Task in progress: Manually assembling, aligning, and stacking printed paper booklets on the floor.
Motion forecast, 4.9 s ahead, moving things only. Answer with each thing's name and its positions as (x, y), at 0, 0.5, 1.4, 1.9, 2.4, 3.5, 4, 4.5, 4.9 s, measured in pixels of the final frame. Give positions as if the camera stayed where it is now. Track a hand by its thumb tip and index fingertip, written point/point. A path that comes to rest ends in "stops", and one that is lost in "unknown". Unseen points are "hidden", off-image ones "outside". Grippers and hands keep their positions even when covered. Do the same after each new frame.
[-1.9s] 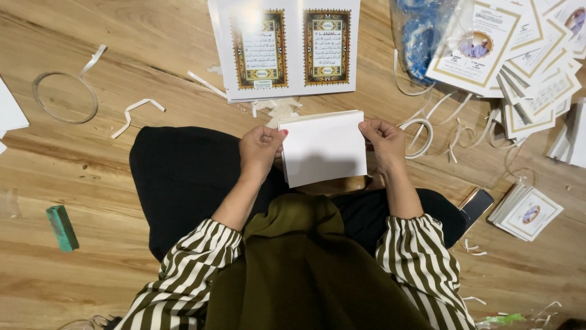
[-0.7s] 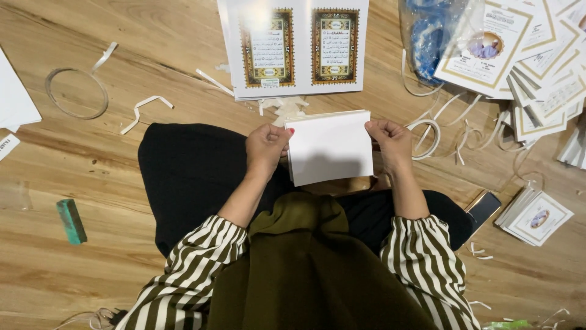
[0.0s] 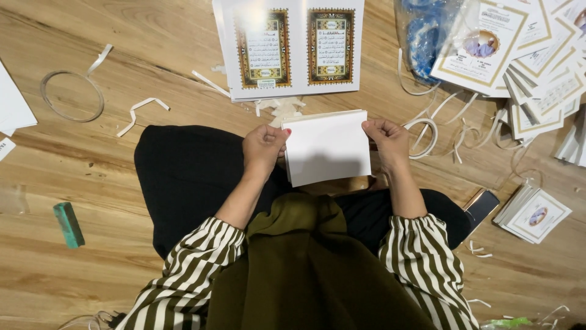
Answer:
left hand: (287, 132)/(283, 136) (288, 132)/(282, 137) (287, 132)/(282, 136) (287, 132)/(283, 136) (287, 131)/(282, 136) (317, 143)/(317, 111) (315, 148)/(311, 112) (307, 149)/(284, 112) (307, 149)/(266, 108)
right hand: (366, 124)/(368, 126) (365, 124)/(368, 126) (366, 124)/(369, 126) (365, 124)/(368, 125) (364, 123)/(368, 125) (360, 125)/(370, 118) (306, 156)/(323, 119) (321, 146)/(356, 110) (318, 146)/(363, 108)

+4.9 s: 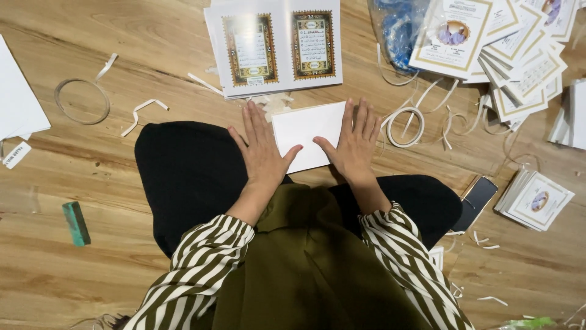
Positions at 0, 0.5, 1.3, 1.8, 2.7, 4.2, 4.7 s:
folded sheet with ornate print inside: (311, 136) (311, 136) (317, 134) (333, 134) (294, 118) (369, 89) (379, 87)
folded sheet with ornate print inside: (280, 47) (280, 47) (280, 47) (280, 47) (280, 47) (262, 23) (312, 80)
left hand: (302, 144)/(261, 108) (311, 148)/(305, 114) (296, 139)/(284, 112) (356, 207)/(368, 198) (314, 164)/(316, 156) (233, 72)/(233, 74) (264, 108)/(265, 106)
right hand: (311, 139)/(350, 101) (307, 142)/(329, 104) (338, 138)/(362, 130) (352, 137)/(374, 134) (317, 141)/(323, 142) (378, 97)/(381, 89) (399, 83)/(353, 99)

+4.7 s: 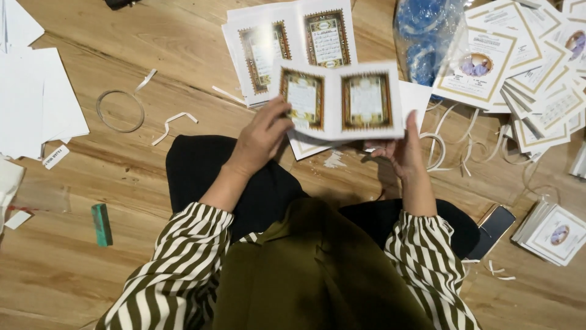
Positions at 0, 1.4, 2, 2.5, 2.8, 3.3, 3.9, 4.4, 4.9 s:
folded sheet with ornate print inside: (335, 101) (320, 130) (319, 139) (321, 139) (320, 150) (317, 146) (317, 146) (307, 138) (304, 115)
left hand: (287, 126)/(288, 125) (297, 139)/(297, 129) (295, 126)/(293, 121) (295, 127)/(293, 126) (301, 132)/(298, 133) (298, 127)/(294, 129) (297, 123)/(294, 125) (285, 111)/(284, 114) (283, 95)/(281, 98)
right hand: (422, 107)/(374, 120) (353, 126)/(362, 104) (345, 131)/(345, 121) (347, 129)/(346, 124) (345, 125)/(348, 123) (343, 130)/(346, 141) (334, 138)/(336, 143) (330, 138)/(335, 147) (328, 122)/(336, 125)

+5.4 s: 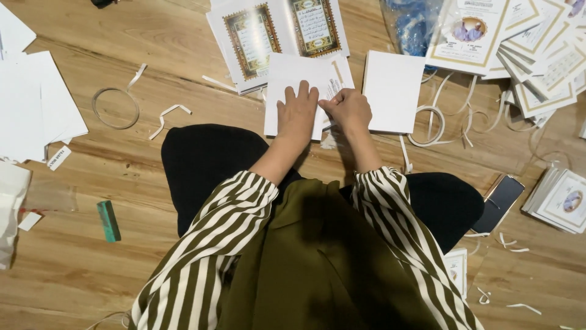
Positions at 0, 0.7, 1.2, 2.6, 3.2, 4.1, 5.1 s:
folded sheet with ornate print inside: (297, 92) (293, 89) (297, 83) (201, 49) stops
left hand: (302, 123)/(311, 94) (296, 118)/(309, 91) (299, 112)/(311, 89) (181, 52)/(191, 45) (187, 52)/(193, 44) stops
right hand: (323, 105)/(334, 110) (328, 87)/(340, 85) (321, 123)/(325, 126) (273, 84)/(269, 79) (272, 81)/(269, 78) (273, 75)/(270, 72) (278, 75)/(275, 69)

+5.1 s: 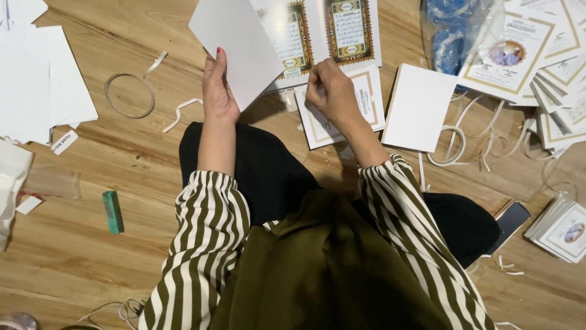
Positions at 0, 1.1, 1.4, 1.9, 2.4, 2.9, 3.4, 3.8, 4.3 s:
folded sheet with ornate print inside: (237, 48) (241, 49) (241, 47) (241, 49) (239, 45) (239, 42) (231, 50) (276, 90) (298, 117)
white tape backing strip: hidden hidden hidden hidden (320, 72) (350, 84) (472, 109) hidden hidden
left hand: (219, 54)/(223, 45) (222, 53)/(225, 43) (221, 53)/(225, 43) (223, 53)/(225, 44) (221, 52)/(223, 42) (221, 52)/(223, 42) (213, 53)/(216, 51) (268, 83)/(281, 82) (281, 96)/(282, 98)
right hand: (313, 88)/(312, 82) (302, 89)/(306, 89) (307, 86)/(307, 81) (303, 88)/(302, 89) (321, 70)/(324, 65) (342, 87)/(345, 73) (554, 93)/(547, 97) (443, 112)/(441, 96) (351, 95)/(367, 91)

